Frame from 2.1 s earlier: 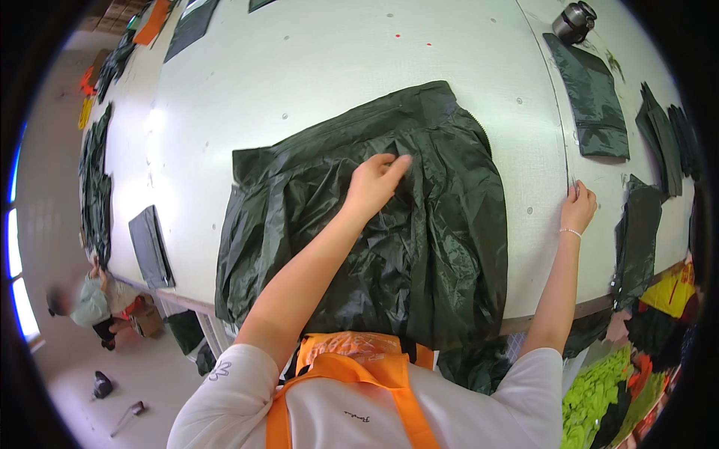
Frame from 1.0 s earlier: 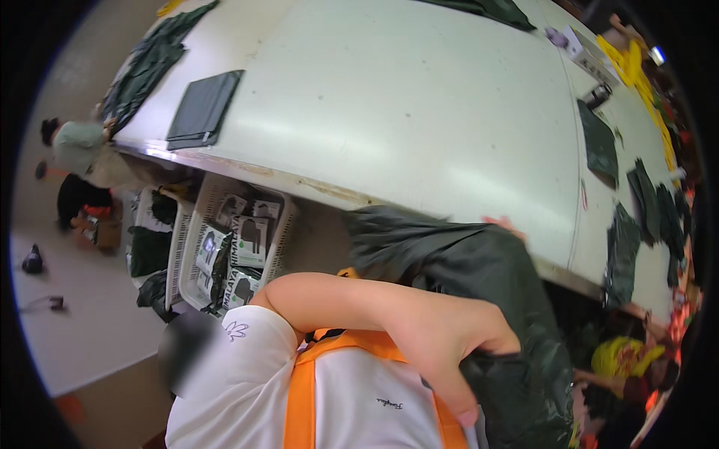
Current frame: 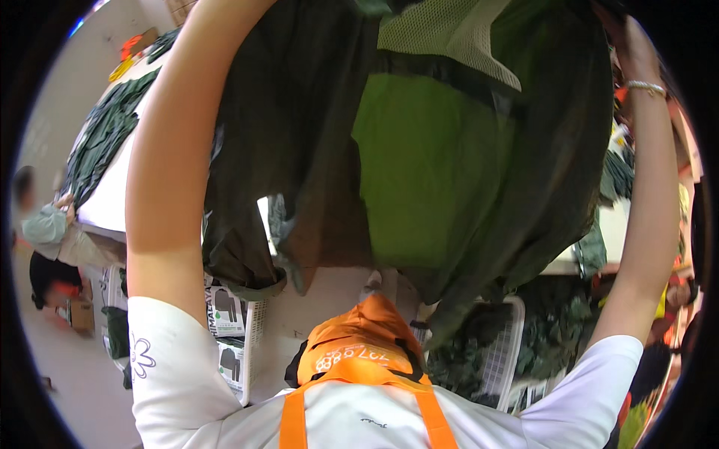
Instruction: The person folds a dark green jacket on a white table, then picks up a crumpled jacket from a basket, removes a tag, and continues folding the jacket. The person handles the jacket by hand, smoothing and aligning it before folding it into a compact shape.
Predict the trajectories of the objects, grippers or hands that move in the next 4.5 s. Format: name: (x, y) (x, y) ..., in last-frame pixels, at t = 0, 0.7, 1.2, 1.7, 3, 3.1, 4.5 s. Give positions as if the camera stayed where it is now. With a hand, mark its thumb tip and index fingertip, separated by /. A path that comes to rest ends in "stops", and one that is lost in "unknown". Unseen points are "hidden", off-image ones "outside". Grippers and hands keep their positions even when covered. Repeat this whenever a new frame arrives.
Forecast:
dark green jacket: (416, 146) (371, 182) (359, 168) (385, 155) (430, 154) (430, 153) (422, 157)
small pink thread snips: (536, 195) (536, 195) (536, 195) (536, 195) (483, 176) (483, 176) (510, 186)
left hand: outside (337, 231)/(323, 200) unknown

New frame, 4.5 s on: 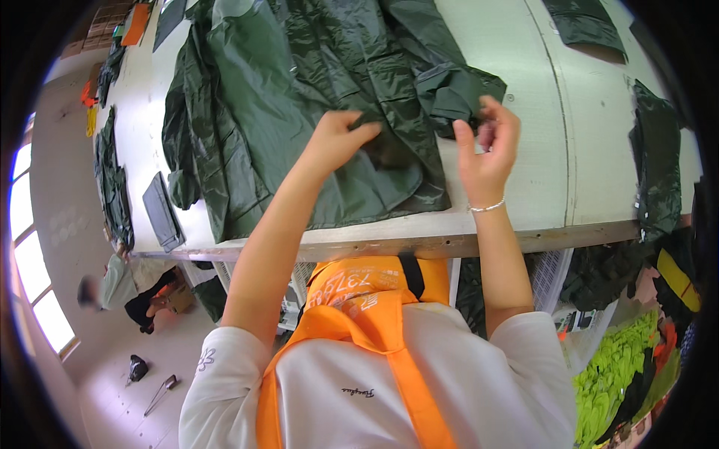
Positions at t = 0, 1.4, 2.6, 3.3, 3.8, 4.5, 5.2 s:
dark green jacket: (315, 112) (285, 139) (301, 169) (295, 197) (282, 199) (265, 152) (209, 158)
small pink thread snips: (485, 130) hidden (544, 224) (489, 234) (465, 219) (291, 244) (199, 179)
left hand: (374, 129)/(372, 136) (379, 90)/(361, 91) (380, 197)/(362, 181) (432, 239)/(417, 256) (423, 236)/(407, 254) (192, 182)/(169, 187) (199, 196)/(187, 185)
right hand: (455, 120)/(481, 106) (398, 202)/(424, 193) (523, 220)/(536, 221) (477, 259)/(490, 239) (460, 247)/(462, 227) (274, 255)/(272, 249) (196, 188)/(197, 179)

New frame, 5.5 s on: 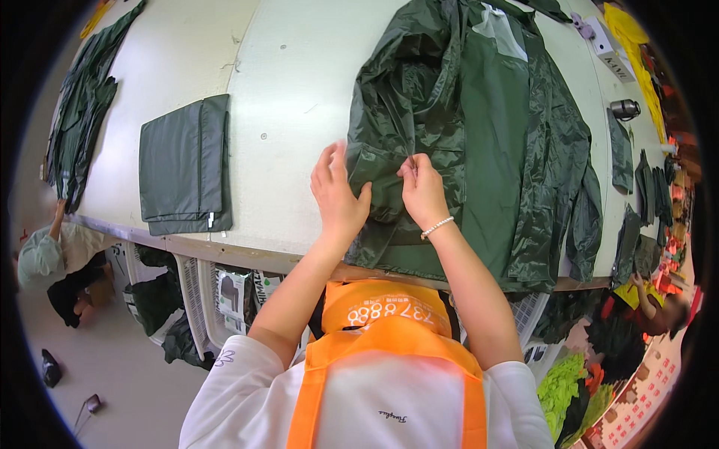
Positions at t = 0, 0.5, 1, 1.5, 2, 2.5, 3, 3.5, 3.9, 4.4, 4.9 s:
dark green jacket: (477, 146) (470, 141) (469, 145) (472, 156) (472, 158) (472, 161) (472, 164) (472, 157) (471, 149) (473, 151) (465, 155)
small pink thread snips: (412, 166) (412, 188) (428, 179) (416, 165) (412, 162) (411, 158) (410, 163) (398, 154) (396, 151) (396, 148) (391, 143)
left hand: (368, 181)/(352, 147) (385, 161)/(388, 155) (383, 149)/(381, 147) (372, 139)/(370, 141) (365, 134)/(362, 141) (367, 135)/(362, 144) (367, 139)/(362, 145) (386, 128)/(386, 125) (386, 124)/(385, 122) (395, 125)/(395, 125) (308, 267)/(302, 269)
right hand: (402, 168)/(407, 166) (395, 192)/(401, 187) (409, 182)/(414, 175) (413, 171)/(424, 161) (404, 168)/(416, 163) (401, 160)/(415, 159) (404, 162)/(413, 162) (390, 156)/(402, 151) (392, 156)/(402, 151) (387, 152)/(397, 148) (377, 146)/(386, 129)

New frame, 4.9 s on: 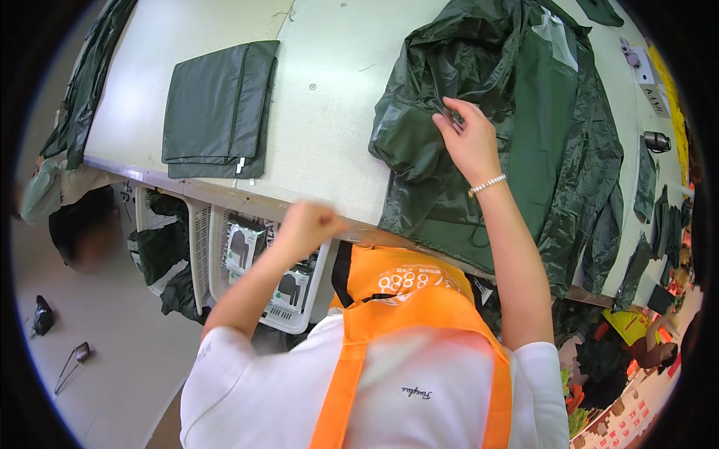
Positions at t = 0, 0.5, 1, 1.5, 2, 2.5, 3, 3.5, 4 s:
dark green jacket: (517, 140) (517, 140) (533, 160) (529, 153) (529, 158) (531, 157) (538, 168) stops
small pink thread snips: (451, 117) (449, 128) (501, 167) (482, 152) (480, 159) (477, 168) (513, 153) (488, 193) (540, 215)
left hand: (340, 226)/(334, 228) (349, 186)/(351, 179) (458, 135)/(468, 94) (452, 139)/(461, 133) (446, 123)/(445, 123) (428, 108)/(428, 109) (428, 131)/(427, 83) (434, 93)/(429, 76) (406, 139)/(401, 140)
right hand: (437, 116)/(447, 102) (438, 134)/(434, 120) (475, 150)/(485, 143) (470, 139)/(477, 135) (464, 147)/(473, 144) (451, 169)/(460, 149) (491, 129)/(507, 134) (447, 168)/(459, 158) (517, 189)/(530, 198)

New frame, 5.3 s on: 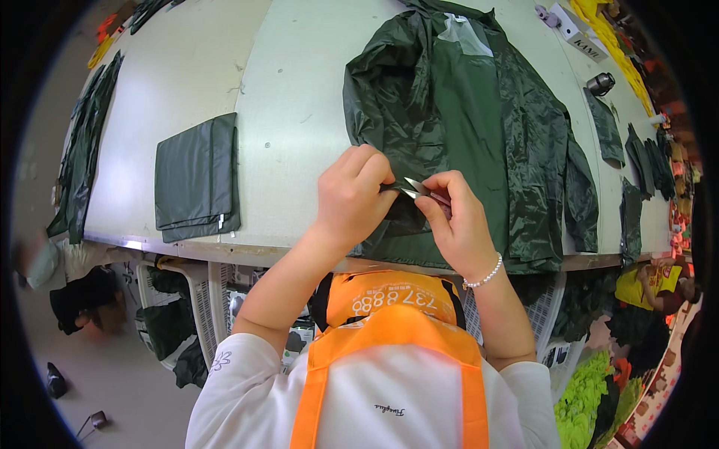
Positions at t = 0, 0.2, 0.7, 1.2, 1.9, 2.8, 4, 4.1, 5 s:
dark green jacket: (466, 146) (469, 146) (463, 153) (457, 162) (464, 173) (490, 185) stops
small pink thread snips: (427, 193) (421, 190) (488, 196) (597, 201) (610, 200) stops
left hand: (382, 185)/(380, 177) (384, 183)/(381, 182) (259, 201)/(248, 182) (385, 228)/(377, 233) (398, 218)/(394, 220) (462, 238)/(462, 231) (507, 222)/(499, 224) stops
right hand: (418, 202)/(431, 189) (413, 198)/(426, 190) (491, 202)/(502, 189) (598, 200)/(601, 201) (527, 227)/(531, 208) (532, 238)/(526, 230) (505, 242)/(505, 248) (505, 239)/(506, 244) (502, 233)/(499, 238)

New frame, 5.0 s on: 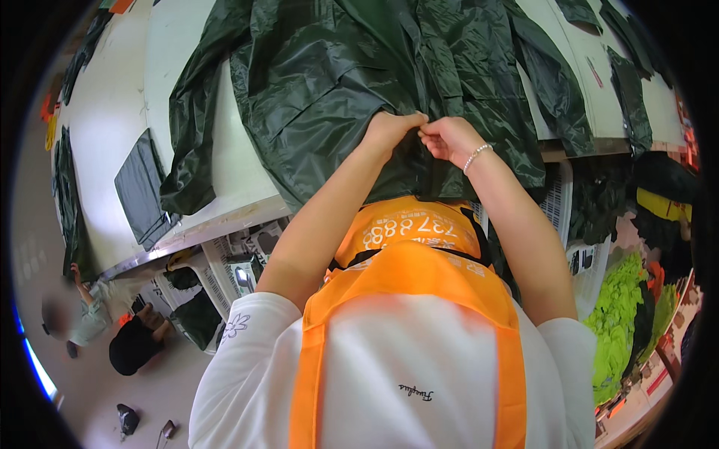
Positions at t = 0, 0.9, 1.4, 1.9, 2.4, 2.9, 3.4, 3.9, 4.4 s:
dark green jacket: (388, 79) (391, 86) (386, 92) (387, 92) (377, 78) (361, 83) (352, 67) (346, 48) (333, 32)
left hand: (423, 117)/(418, 120) (383, 135)/(385, 135) (397, 142)/(393, 143) (408, 152)/(395, 151) (410, 184)/(396, 194) (410, 237)/(394, 233) (313, 42)/(317, 51) outside/(319, 6) outside
right hand: (422, 126)/(421, 134) (423, 152)/(421, 155) (413, 151)/(414, 154) (418, 145)/(417, 149) (407, 97)/(403, 94) outside (325, 2)/outside outside outside

